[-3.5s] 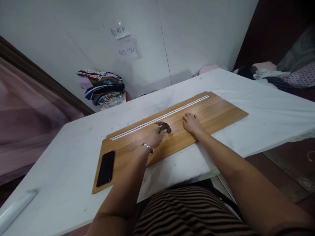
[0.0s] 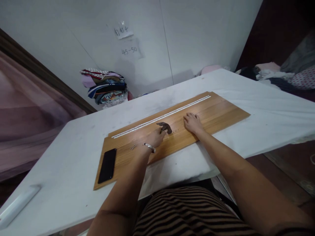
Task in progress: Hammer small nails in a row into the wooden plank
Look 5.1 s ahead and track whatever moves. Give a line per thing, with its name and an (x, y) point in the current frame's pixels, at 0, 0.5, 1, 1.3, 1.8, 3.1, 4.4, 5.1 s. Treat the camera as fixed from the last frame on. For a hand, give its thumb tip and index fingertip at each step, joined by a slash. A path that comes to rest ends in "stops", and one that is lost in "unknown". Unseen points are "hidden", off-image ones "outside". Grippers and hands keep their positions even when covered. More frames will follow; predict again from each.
claw hammer: (165, 127) (165, 127) (165, 127) (165, 126) (164, 125) (175, 118) (176, 123) (175, 122)
left hand: (166, 130)/(166, 134) (167, 130)/(166, 134) (167, 130)/(166, 134) (167, 129)/(166, 133) (167, 127)/(166, 131) (151, 131)/(152, 131) (150, 134)/(152, 134) (151, 134)/(152, 134)
right hand: (185, 119)/(183, 119) (185, 119)/(183, 119) (185, 119)/(183, 119) (185, 119)/(183, 119) (185, 120)/(183, 119) (175, 123)/(178, 123) (177, 126)/(180, 129) (176, 125)/(180, 129)

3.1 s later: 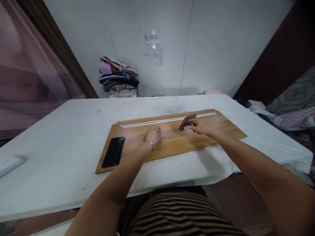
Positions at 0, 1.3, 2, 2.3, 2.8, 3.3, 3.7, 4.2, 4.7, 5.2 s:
right hand: (187, 127)/(188, 128) (186, 130)/(189, 134) (186, 129)/(189, 133) (186, 130)/(189, 134) (186, 131)/(189, 134) (186, 130)/(188, 134) (186, 130)/(188, 133) (185, 129)/(188, 133) (185, 130)/(188, 133) (185, 131)/(185, 128)

